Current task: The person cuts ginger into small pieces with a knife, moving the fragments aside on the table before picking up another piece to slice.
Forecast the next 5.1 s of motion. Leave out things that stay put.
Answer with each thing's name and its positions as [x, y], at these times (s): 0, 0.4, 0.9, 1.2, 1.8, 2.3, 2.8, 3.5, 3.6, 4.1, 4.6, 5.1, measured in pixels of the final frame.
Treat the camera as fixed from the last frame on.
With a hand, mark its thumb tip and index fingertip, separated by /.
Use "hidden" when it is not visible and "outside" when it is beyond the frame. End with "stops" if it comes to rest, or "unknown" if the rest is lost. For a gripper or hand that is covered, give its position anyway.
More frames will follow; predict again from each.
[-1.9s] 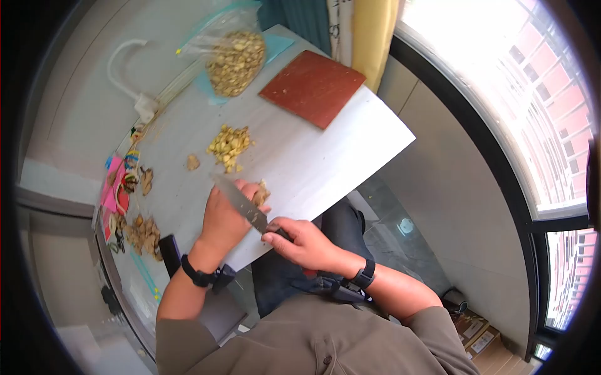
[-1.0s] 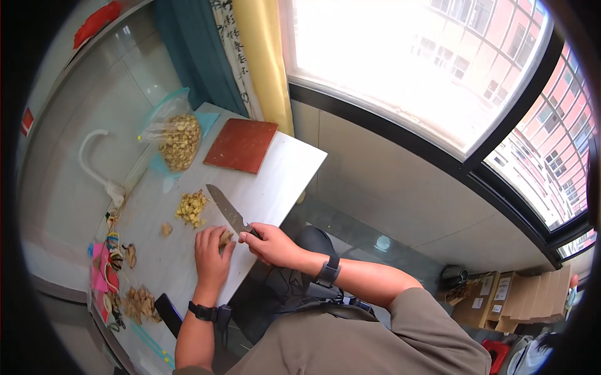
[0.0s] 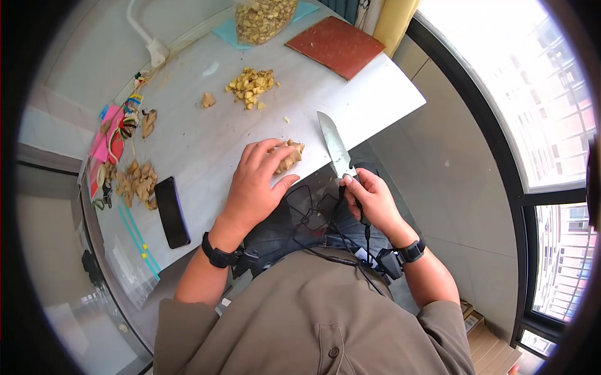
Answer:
serrated knife with black handle: [341, 162] [333, 163] [322, 159] [321, 159] [322, 160] [316, 154] [320, 161] [321, 162] [316, 158] [317, 156] [323, 165] [320, 164]
left hand: [293, 177]/[289, 149] [301, 175]/[303, 153] [296, 167]/[301, 149] [295, 168]/[301, 151] [294, 166]/[303, 151] [296, 167]/[301, 152] stops
right hand: [346, 176]/[341, 186] [340, 180]/[340, 183] [334, 180]/[341, 176] [336, 180]/[345, 179] [339, 181]/[350, 183] [328, 172]/[339, 176] [335, 182]/[343, 183] [342, 186]/[349, 186] [330, 179]/[342, 182] [327, 175]/[338, 180] [337, 185]/[347, 188] [339, 185]/[352, 189]

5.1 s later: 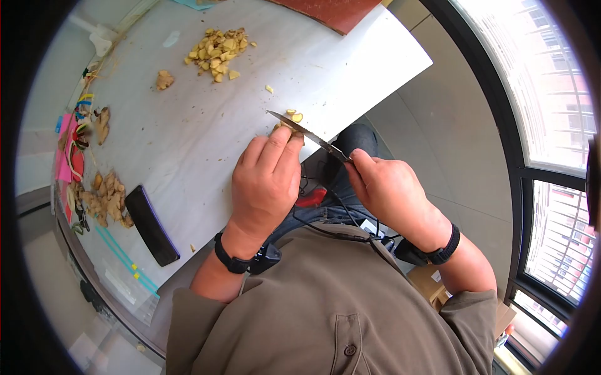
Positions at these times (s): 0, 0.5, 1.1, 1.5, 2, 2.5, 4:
serrated knife with black handle: [321, 143] [310, 138] [302, 125] [313, 139] [310, 140] [287, 127] [313, 142]
knobby ginger root: [288, 133] [287, 132] [277, 142] [283, 142] [285, 142] [283, 144] [289, 143]
left hand: [291, 152]/[297, 140] [289, 151]/[297, 138] [279, 161]/[287, 144] [282, 157]/[288, 143] [274, 157]/[286, 142] [275, 163]/[292, 151] [290, 156]/[292, 142]
right hand: [348, 169]/[363, 173] [333, 165]/[347, 169] [322, 147]/[336, 153] [333, 164]/[348, 168] [335, 166]/[349, 168] [311, 155]/[325, 152] [339, 169]/[351, 169]

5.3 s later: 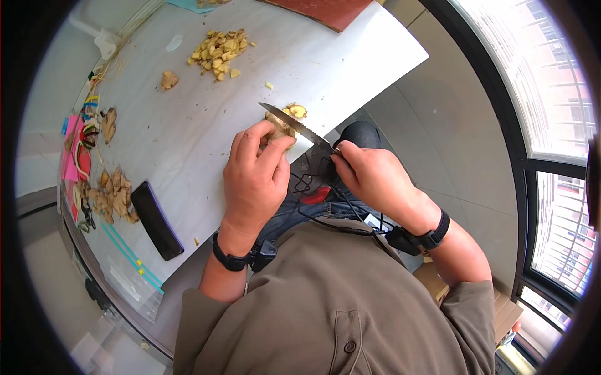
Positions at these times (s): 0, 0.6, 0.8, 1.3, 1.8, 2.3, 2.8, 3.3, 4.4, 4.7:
serrated knife with black handle: [312, 137] [301, 133] [294, 125] [304, 135] [305, 138] [285, 128] [283, 117] [303, 136] [288, 126] [294, 122]
right hand: [335, 162]/[350, 164] [325, 157]/[339, 158] [319, 149]/[330, 147] [326, 160]/[342, 162] [331, 161]/[346, 165] [325, 167]/[321, 148] [303, 139]/[317, 137] [324, 160]/[339, 162] [312, 153]/[320, 144] [311, 147]/[324, 148]

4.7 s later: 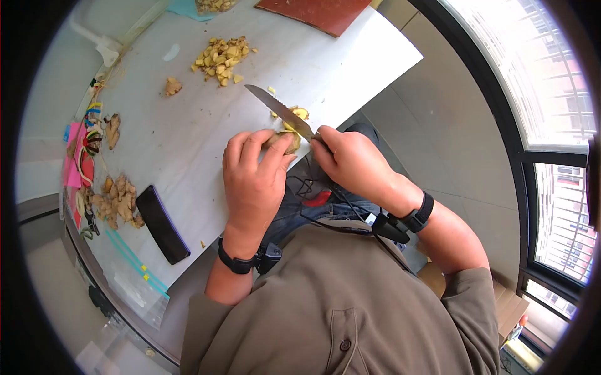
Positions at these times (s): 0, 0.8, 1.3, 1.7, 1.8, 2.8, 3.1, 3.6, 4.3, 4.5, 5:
serrated knife with black handle: [297, 124] [311, 140] [306, 136] [289, 129] [285, 125] [310, 140] [298, 135] [296, 130] [307, 139] [300, 136] [297, 131]
right hand: [313, 147]/[326, 148] [332, 165]/[346, 166] [330, 164]/[342, 160] [318, 155]/[324, 150] [309, 148]/[320, 146] [332, 164]/[346, 165] [320, 156]/[333, 156] [315, 153]/[328, 154] [329, 164]/[341, 166] [321, 159]/[336, 159] [314, 155]/[327, 157]

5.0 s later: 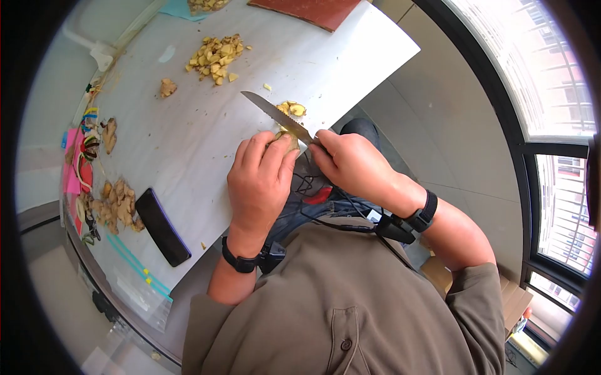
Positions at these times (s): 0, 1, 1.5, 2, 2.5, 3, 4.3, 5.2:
serrated knife with black handle: [294, 128] [291, 135] [284, 123] [297, 132] [293, 133] [282, 129] [308, 141] [291, 140]
left hand: [292, 152]/[287, 138] [291, 151]/[284, 143] [287, 152]/[283, 138] [285, 150]/[283, 137] [288, 151]/[286, 137] [288, 151]/[286, 138] [283, 152]/[269, 135] [286, 153]/[272, 139]
right hand: [312, 152]/[326, 153] [326, 166]/[332, 162] [304, 142]/[316, 142] [320, 156]/[333, 155] [317, 154]/[333, 152] [303, 151]/[315, 148] [323, 168]/[341, 167] [315, 165]/[331, 166]

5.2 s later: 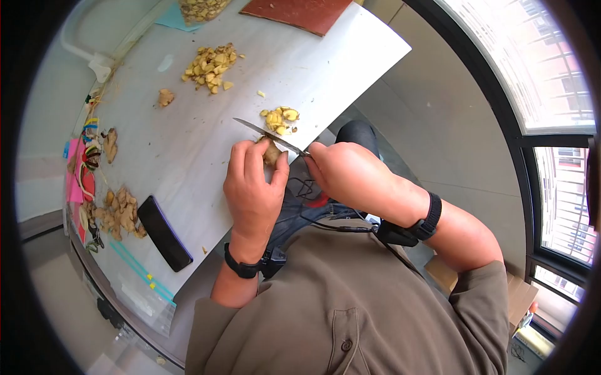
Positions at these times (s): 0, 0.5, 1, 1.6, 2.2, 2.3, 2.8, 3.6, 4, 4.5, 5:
serrated knife with black handle: [285, 144] [277, 134] [285, 144] [296, 148] [288, 155] [288, 155] [286, 152] [291, 144] [288, 143] [278, 138] [286, 139]
right hand: [309, 167]/[325, 168] [297, 154]/[312, 157] [304, 172]/[315, 172] [316, 174]/[305, 180] [310, 187]/[313, 174] [311, 187]/[312, 173] [316, 175]/[315, 175] [316, 165]/[329, 171] [313, 165]/[333, 169] [298, 157]/[317, 158] [308, 166]/[330, 170]

